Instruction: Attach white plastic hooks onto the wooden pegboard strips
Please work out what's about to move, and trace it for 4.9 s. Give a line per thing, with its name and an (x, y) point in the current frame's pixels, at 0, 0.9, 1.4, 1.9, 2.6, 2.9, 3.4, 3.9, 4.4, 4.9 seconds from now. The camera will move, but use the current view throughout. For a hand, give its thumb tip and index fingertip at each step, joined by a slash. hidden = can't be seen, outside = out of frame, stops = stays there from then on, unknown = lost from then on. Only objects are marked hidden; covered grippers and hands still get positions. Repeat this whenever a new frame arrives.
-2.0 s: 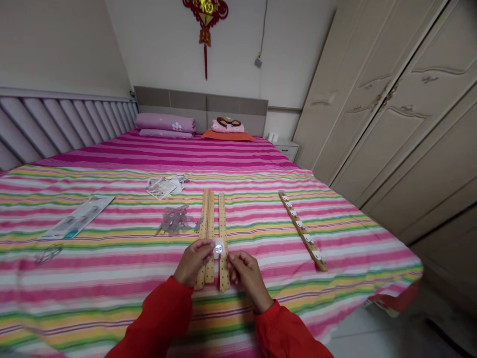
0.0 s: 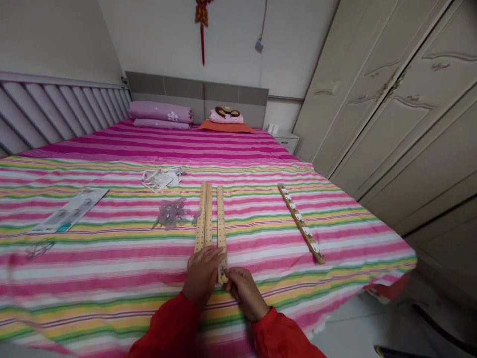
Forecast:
clear adhesive hook: hidden hidden (186, 220) (194, 220) (219, 247) (220, 249) (225, 248) (222, 241) (223, 246) (222, 249)
left hand: (216, 265)/(226, 255) (208, 243)/(209, 232) (190, 223)/(190, 227) (190, 227)/(189, 227) (217, 243)/(214, 249) (213, 235)/(217, 240) (222, 249)/(219, 251) (221, 246)/(217, 248) (216, 248)/(221, 245) (214, 250)/(220, 246)
right hand: (226, 267)/(227, 281) (229, 264)/(229, 285) (238, 259)/(239, 276) (233, 247)/(232, 256) (226, 243)/(226, 244) (227, 246)/(227, 249) (230, 236)/(228, 236) (226, 239)/(227, 240) stops

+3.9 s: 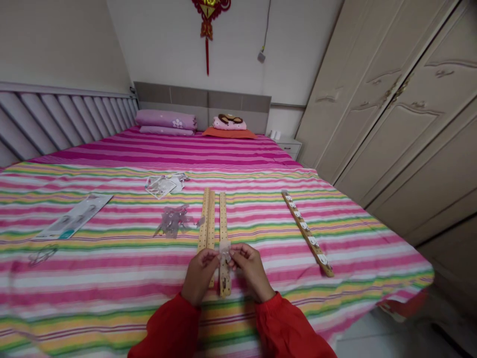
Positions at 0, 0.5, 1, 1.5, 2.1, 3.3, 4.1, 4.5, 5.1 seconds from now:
clear adhesive hook: hidden hidden hidden hidden hidden (196, 219) (219, 242) (224, 249) (223, 247)
left hand: (224, 256)/(220, 258) (218, 258)/(223, 254) (216, 260)/(222, 256) (218, 261)/(222, 258) (219, 259)/(225, 250) (200, 219)/(199, 222) (213, 244)/(211, 241) (217, 257)/(222, 255) (219, 248)/(218, 248)

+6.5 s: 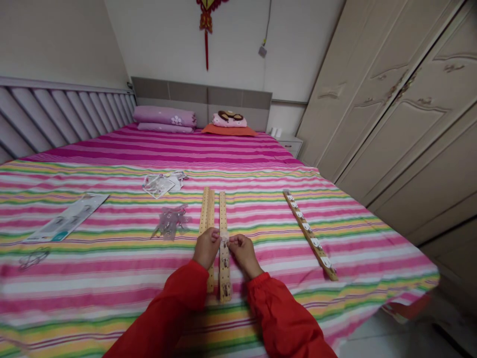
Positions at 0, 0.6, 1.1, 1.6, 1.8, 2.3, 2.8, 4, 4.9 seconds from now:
clear adhesive hook: hidden hidden hidden hidden hidden hidden hidden (202, 232) (225, 228)
left hand: (219, 238)/(221, 234) (220, 243)/(225, 237) (219, 244)/(223, 234) (186, 236)/(188, 232) (206, 239)/(211, 236) (219, 245)/(225, 235) (184, 235)/(191, 226) (206, 237)/(205, 233) (221, 230)/(219, 229)
right hand: (228, 242)/(229, 241) (229, 243)/(222, 235) (226, 243)/(222, 231) (231, 241)/(230, 229) (231, 240)/(228, 231) (227, 242)/(221, 231) (228, 242)/(228, 229) unknown

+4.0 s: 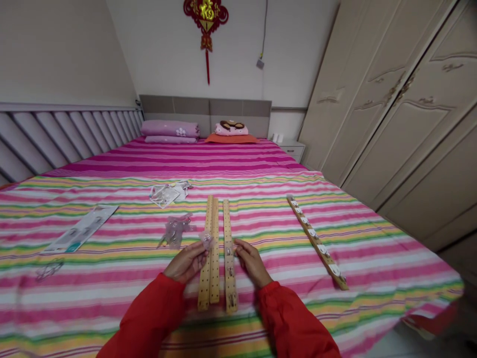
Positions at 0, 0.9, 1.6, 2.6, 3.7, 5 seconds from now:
clear adhesive hook: (206, 241) (230, 236) (227, 235) (231, 234) (228, 237) (229, 238)
left hand: (211, 246)/(210, 242) (225, 238)/(224, 237) (229, 237)/(226, 232) (228, 231)/(226, 229) (225, 235)/(228, 232) (225, 237)/(226, 238)

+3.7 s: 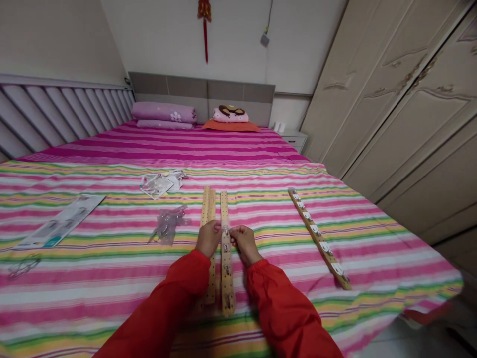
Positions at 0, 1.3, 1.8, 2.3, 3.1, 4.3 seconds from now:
clear adhesive hook: hidden hidden hidden (173, 219) (225, 233) (225, 214)
left hand: (222, 230)/(225, 226) (221, 232)/(222, 232) (192, 223)/(197, 218) (184, 217)/(185, 217) (222, 228)/(223, 228) (221, 216)/(222, 211)
right hand: (229, 230)/(231, 232) (228, 231)/(224, 222) unknown

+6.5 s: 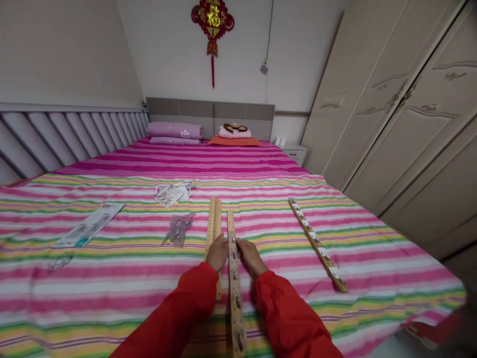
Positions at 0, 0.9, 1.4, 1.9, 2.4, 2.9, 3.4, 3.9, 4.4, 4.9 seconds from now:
wooden pegboard strip: (235, 274) (236, 285) stops
clear adhesive hook: hidden (182, 245) (183, 245) (201, 238) (231, 254) (235, 230) stops
clear adhesive hook: hidden (182, 235) (195, 240) (192, 240) stops
left hand: (233, 243)/(231, 233) (186, 246)/(187, 247) (184, 247)/(180, 249) (198, 242)/(194, 242) (223, 256)/(225, 256) (232, 232)/(229, 227) (230, 230)/(228, 228) (228, 232)/(228, 230) (227, 233)/(231, 229) (228, 233)/(229, 226)
right hand: (237, 237)/(238, 252) (242, 244)/(241, 254) (242, 245)/(239, 250) (243, 240)/(241, 243) (236, 248)/(236, 250) (239, 230)/(241, 232) (236, 228)/(238, 229) (235, 229)/(238, 231) (234, 231)/(236, 227) (234, 230)/(235, 223)

